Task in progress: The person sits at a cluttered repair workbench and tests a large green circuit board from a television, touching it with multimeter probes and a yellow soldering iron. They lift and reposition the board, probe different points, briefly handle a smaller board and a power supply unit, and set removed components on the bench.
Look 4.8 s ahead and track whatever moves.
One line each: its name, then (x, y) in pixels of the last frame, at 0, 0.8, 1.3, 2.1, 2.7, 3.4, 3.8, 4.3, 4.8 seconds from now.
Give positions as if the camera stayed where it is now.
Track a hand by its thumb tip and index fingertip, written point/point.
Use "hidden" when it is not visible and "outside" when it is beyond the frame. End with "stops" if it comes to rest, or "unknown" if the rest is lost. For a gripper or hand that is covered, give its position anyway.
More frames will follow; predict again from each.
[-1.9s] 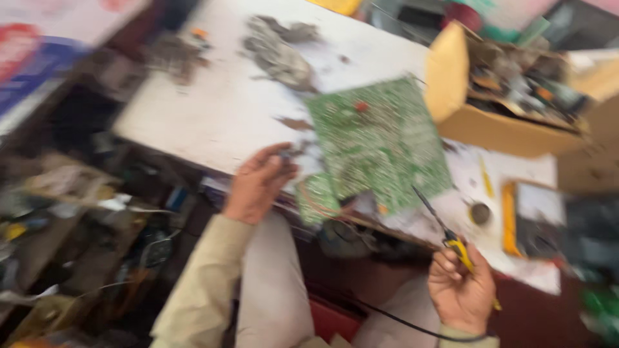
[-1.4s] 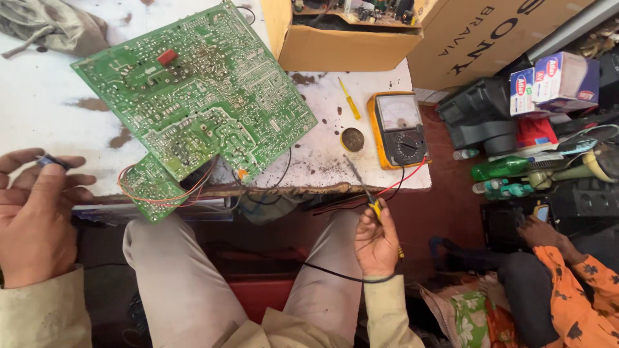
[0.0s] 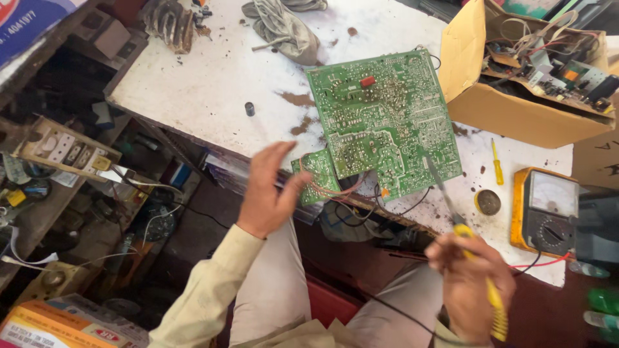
yellow soldering iron: (464, 234) (420, 167) (430, 115) (434, 110) (555, 149) (513, 229) (541, 225) (549, 223) (552, 225)
large green circuit board: (385, 121) (383, 110) (391, 98) (394, 100) (432, 82) (414, 142) (455, 141) (462, 141) (452, 138)
small wired circuit board: (317, 176) (327, 192) (335, 175) (323, 182) (330, 226) (281, 224) (285, 228) (289, 229) (294, 234)
left hand: (306, 178)/(287, 142) (324, 209)/(312, 170) (303, 180)/(315, 171) (299, 188)/(311, 174) (307, 235)/(308, 198) (259, 224)/(261, 213) (270, 239)/(271, 236) (277, 247)/(277, 243) (277, 246)/(279, 239)
right hand: (468, 260)/(459, 242) (400, 184)/(398, 175) (393, 144)/(403, 131) (394, 139)/(409, 125) (511, 149)/(525, 151) (483, 227)/(489, 226) (507, 225)/(519, 222) (514, 225)/(524, 224) (522, 221)/(526, 222)

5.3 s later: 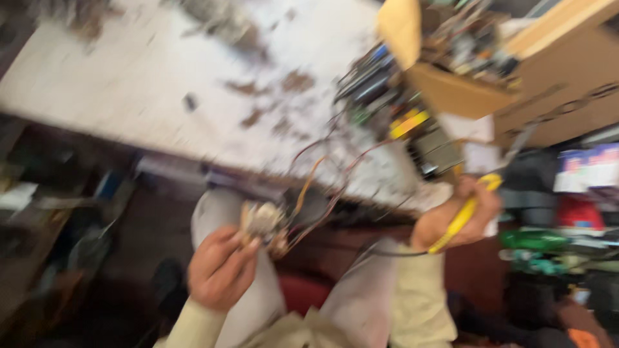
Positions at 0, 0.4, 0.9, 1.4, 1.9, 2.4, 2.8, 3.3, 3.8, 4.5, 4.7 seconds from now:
yellow soldering iron: (490, 183) (462, 200) (405, 225) (486, 178) (497, 162) (470, 196) (390, 222) (451, 236) (413, 253) (380, 225) (376, 222)
large green circuit board: (406, 111) (375, 126) (347, 151) (399, 106) (411, 101) (378, 136) (330, 151) (324, 154) stops
small wired circuit board: (264, 225) (270, 228) (280, 210) (280, 210) (280, 210) (280, 210) hidden hidden hidden hidden hidden
left hand: (251, 249)/(252, 242) (243, 245)/(250, 230) (308, 180)/(311, 150) (406, 158)/(367, 113) (389, 173)/(385, 151) (353, 138)/(365, 126) (295, 173)/(311, 167) (280, 167)/(300, 162) (281, 170)/(297, 164) stops
right hand: (471, 181)/(471, 184) (439, 202)/(440, 199) (384, 221)/(383, 221) (462, 182)/(465, 179) (475, 167)/(475, 165) (444, 201)/(446, 198) (364, 224)/(374, 226) (465, 253)/(455, 231) (433, 258)/(413, 244) (393, 228)/(386, 222) (390, 222)/(381, 219)

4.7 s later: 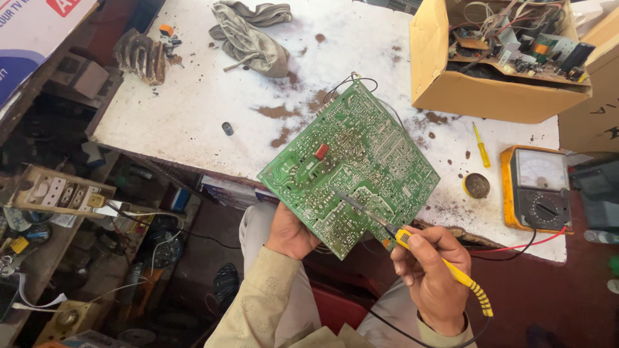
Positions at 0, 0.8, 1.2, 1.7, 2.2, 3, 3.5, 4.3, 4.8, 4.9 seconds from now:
yellow soldering iron: (404, 237) (402, 230) (399, 237) (396, 240) (394, 241) (517, 252) (532, 241) (409, 236) (403, 238) (400, 243)
large green circuit board: (350, 169) (351, 169) (351, 169) (351, 168) (350, 169) (340, 170) (333, 169) (350, 169) stops
left hand: (305, 184)/(324, 180) (307, 186)/(326, 181) (310, 188)/(328, 183) (312, 188)/(331, 183) (312, 189)/(331, 184) (302, 191)/(320, 181) (296, 202)/(310, 191) (314, 194)/(327, 185) stops
right hand: (419, 238)/(410, 235) (417, 228)/(407, 234) (415, 234)/(406, 241) (412, 241)/(401, 242) (407, 243)/(398, 245) (534, 257)/(521, 259) (543, 240)/(535, 247) (423, 235)/(413, 238) (418, 238)/(407, 239) (415, 243)/(405, 242)

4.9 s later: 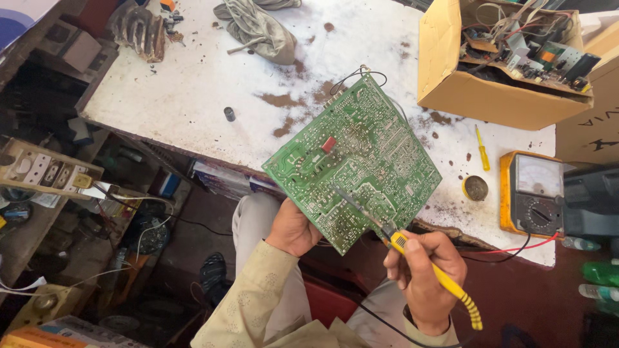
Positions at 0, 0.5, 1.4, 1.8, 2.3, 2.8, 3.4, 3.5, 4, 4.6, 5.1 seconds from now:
yellow soldering iron: (399, 241) (373, 255) (368, 257) (366, 259) (395, 248) (405, 234) (398, 232) (398, 231) (414, 232) (402, 231) (409, 233)
right hand: (414, 241)/(404, 240) (373, 265)/(378, 252) (365, 269)/(370, 255) (365, 271)/(371, 256) (407, 252)/(403, 245) (420, 235)/(411, 239) (411, 228)/(406, 242) (407, 227)/(404, 242) (429, 229)/(420, 234) (419, 228)/(411, 234) (425, 235)/(419, 239)

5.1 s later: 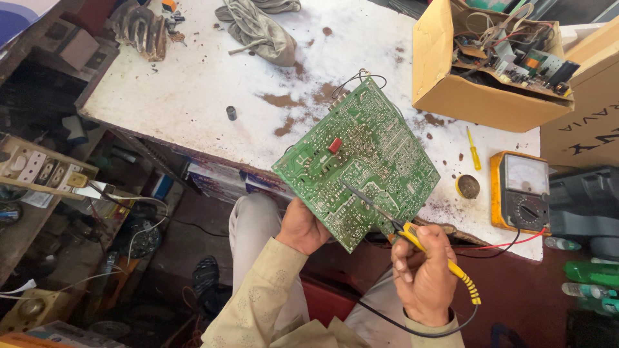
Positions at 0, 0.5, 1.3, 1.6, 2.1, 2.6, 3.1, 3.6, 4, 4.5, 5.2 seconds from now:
yellow soldering iron: (409, 230) (404, 228) (406, 225) (407, 224) (407, 227) (412, 236) (422, 237) (441, 234) (428, 236) (436, 242) (443, 249)
left hand: (319, 182)/(339, 179) (321, 183)/(340, 179) (325, 187)/(338, 179) (324, 187)/(339, 179) (322, 186)/(336, 179) (312, 183)/(330, 176) (270, 184)/(271, 184) (220, 130)/(213, 121) (297, 210)/(302, 200) (313, 194)/(326, 186) (309, 187)/(323, 180)
right hand: (425, 232)/(419, 235) (420, 224)/(412, 230) (417, 219)/(415, 231) (422, 220)/(421, 227) (423, 226)/(416, 233) (430, 237)/(420, 241) (432, 255)/(424, 242) (455, 255)/(443, 244) (437, 260)/(430, 245) (446, 265)/(439, 248) (453, 273)/(445, 256)

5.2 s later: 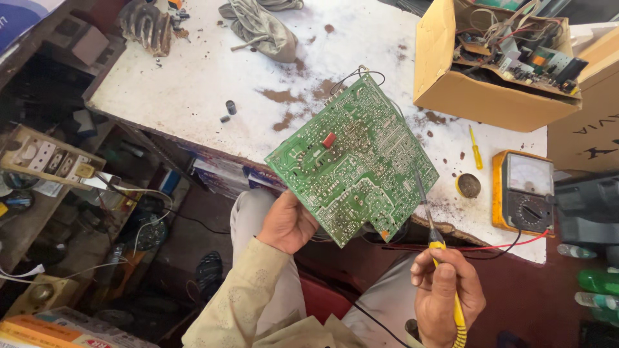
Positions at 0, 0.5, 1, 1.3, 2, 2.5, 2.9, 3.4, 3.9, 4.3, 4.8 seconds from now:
yellow soldering iron: (437, 247) (443, 248) (440, 218) (506, 175) (484, 216) (441, 268) (450, 253) (425, 232) (425, 224) (424, 219) (425, 219)
large green circuit board: (354, 159) (354, 158) (387, 161) (424, 128) (402, 159) (363, 181) stops
left hand: (306, 182)/(320, 176) (299, 192)/(311, 176) (367, 174)/(376, 163) (432, 162)/(400, 125) (384, 166)/(396, 155) (329, 190)/(347, 187) (323, 191)/(339, 191) (318, 195)/(336, 192) (318, 196)/(338, 194) (321, 193)/(341, 191) (320, 193)/(342, 190)
right hand: (446, 272)/(439, 255) (453, 275)/(443, 257) (403, 233)/(426, 224) (477, 189)/(497, 180) (454, 222)/(474, 219) (457, 285)/(442, 263) (472, 259)/(453, 241) (440, 232)/(423, 228) (441, 222)/(426, 220) (441, 215)/(428, 217) (441, 216)/(429, 218)

